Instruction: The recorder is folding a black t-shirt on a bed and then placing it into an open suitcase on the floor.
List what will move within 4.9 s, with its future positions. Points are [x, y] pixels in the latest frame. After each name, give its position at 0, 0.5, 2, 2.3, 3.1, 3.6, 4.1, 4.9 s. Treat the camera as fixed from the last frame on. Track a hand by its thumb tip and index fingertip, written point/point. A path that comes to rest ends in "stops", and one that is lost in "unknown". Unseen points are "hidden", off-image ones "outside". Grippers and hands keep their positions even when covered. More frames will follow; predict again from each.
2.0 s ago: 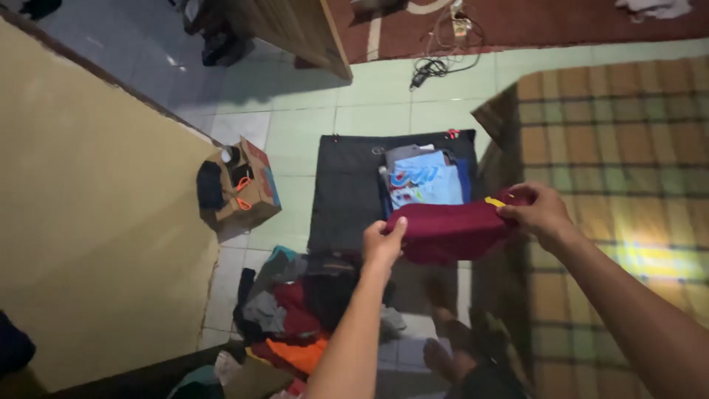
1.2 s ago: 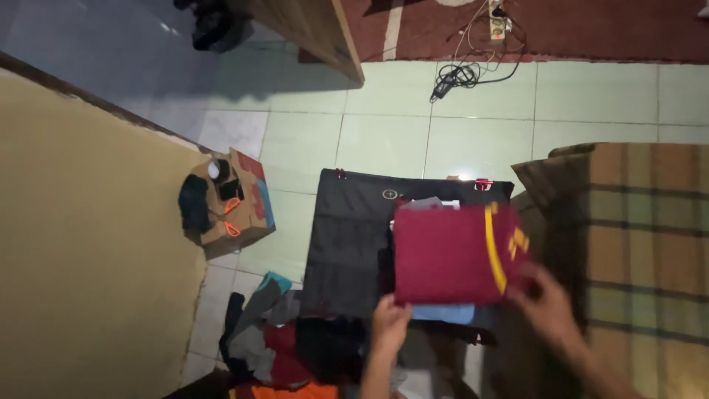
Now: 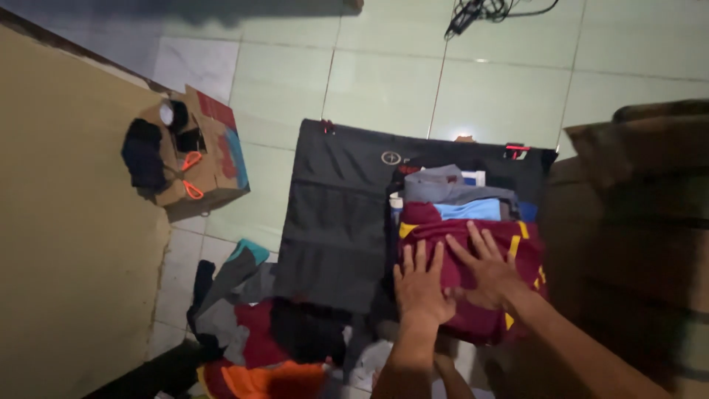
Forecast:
folded maroon garment with yellow stripes: [471, 277] [474, 274] [460, 235] stops
black t-shirt: [308, 331] [308, 331] [308, 331] [308, 331] [308, 331] [308, 331] [292, 344] [248, 390]
left hand: [450, 297]/[437, 243] [450, 306]/[433, 240] [334, 342]/[314, 316] [285, 381]/[266, 363] outside/[255, 390] [307, 387]/[291, 368] [304, 390]/[284, 363] outside
right hand: [452, 297]/[448, 241] [438, 294]/[445, 237] [356, 345]/[336, 305] [318, 357]/[301, 327] [306, 366]/[301, 350] [326, 368]/[321, 358] [306, 364]/[306, 353] outside/[216, 394]

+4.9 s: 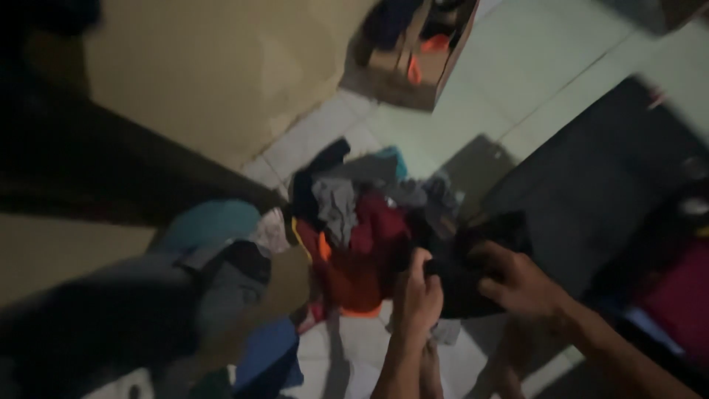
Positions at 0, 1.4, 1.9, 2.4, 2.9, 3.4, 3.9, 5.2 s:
black t-shirt: [471, 272] hidden hidden hidden hidden outside hidden hidden

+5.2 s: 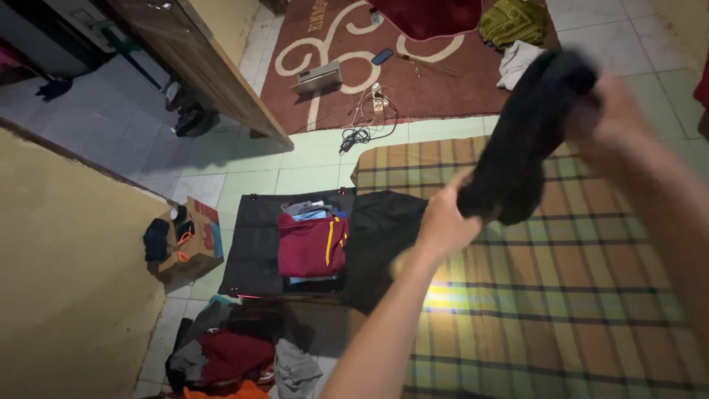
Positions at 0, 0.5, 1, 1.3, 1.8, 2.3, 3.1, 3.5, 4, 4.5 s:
black t-shirt: [504, 166] [528, 167] [481, 198] [474, 235] [501, 207] [495, 212] [501, 224] [468, 233] [480, 210] [491, 204]
left hand: [494, 209]/[473, 169] [369, 249]/[366, 231] [388, 177]/[385, 178] [498, 163]/[489, 153] [508, 152]/[491, 124] [486, 155]/[467, 121] [508, 173]/[504, 154] [491, 178]/[486, 154] [447, 205]/[444, 193] [421, 207]/[400, 182]

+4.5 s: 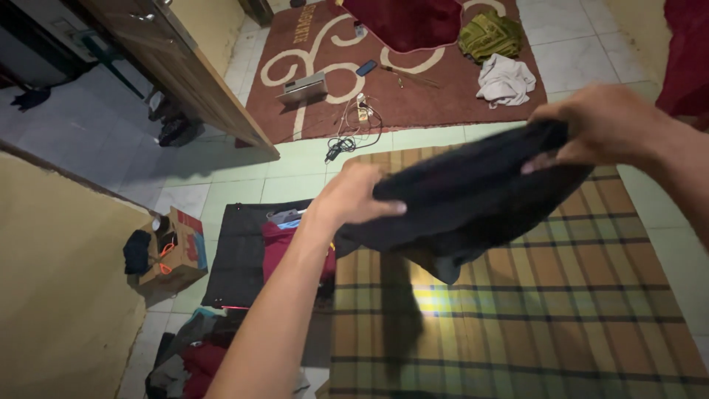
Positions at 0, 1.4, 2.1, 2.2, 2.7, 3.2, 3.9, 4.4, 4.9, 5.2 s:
black t-shirt: [471, 205] [512, 35] [481, 242] [481, 243] [482, 241] [482, 246] [486, 256] [487, 281] [483, 300] [487, 304]
left hand: [405, 208]/[386, 185] [369, 49]/[376, 33] [410, 338]/[398, 330] [408, 336]/[395, 328] [407, 348]/[396, 329] [404, 355]/[397, 329] [405, 385]/[406, 354] outside/[403, 385] outside outside
right hand: [529, 166]/[533, 123] [597, 104]/[586, 80] [571, 370]/[556, 337] [575, 365]/[559, 333] [567, 362]/[556, 332] [556, 370]/[546, 341] outside/[560, 375] outside outside outside

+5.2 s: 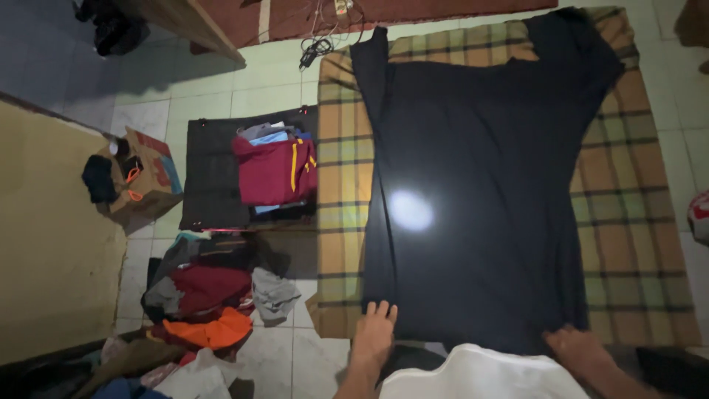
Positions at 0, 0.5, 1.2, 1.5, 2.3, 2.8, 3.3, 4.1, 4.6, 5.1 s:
black t-shirt: [474, 199] [483, 206] [481, 179] [481, 179] [489, 162] [485, 164] [483, 149] [482, 136] stops
left hand: [388, 330]/[393, 306] [401, 347]/[400, 320] [391, 211]/[389, 187] [381, 175]/[377, 151] [375, 106]/[349, 94] [347, 104]/[341, 109] [342, 74]/[357, 74] [272, 80]/[279, 73] [289, 135]/[271, 134] [412, 126]/[396, 99]
right hand: [556, 352]/[548, 336] [563, 362]/[564, 350] [498, 206]/[493, 171] [487, 193]/[482, 152] [464, 198]/[483, 159] [464, 197]/[483, 161] [463, 199]/[482, 162] [466, 202]/[483, 165] [467, 200]/[484, 160] [467, 198]/[483, 159]

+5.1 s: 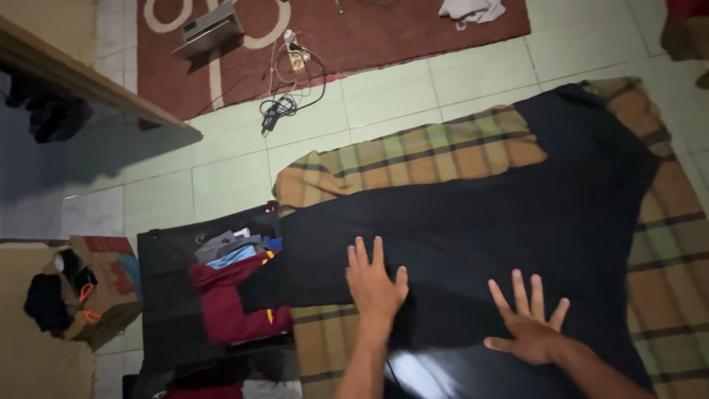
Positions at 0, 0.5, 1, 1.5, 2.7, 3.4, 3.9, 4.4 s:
left hand: [402, 268]/[377, 237] [406, 274]/[372, 234] [404, 273]/[372, 234] [403, 273]/[377, 220] stops
right hand: [482, 346]/[492, 284] [494, 291]/[503, 250] [542, 173]/[536, 149] [543, 153]/[550, 129] [556, 143]/[561, 123] outside unknown

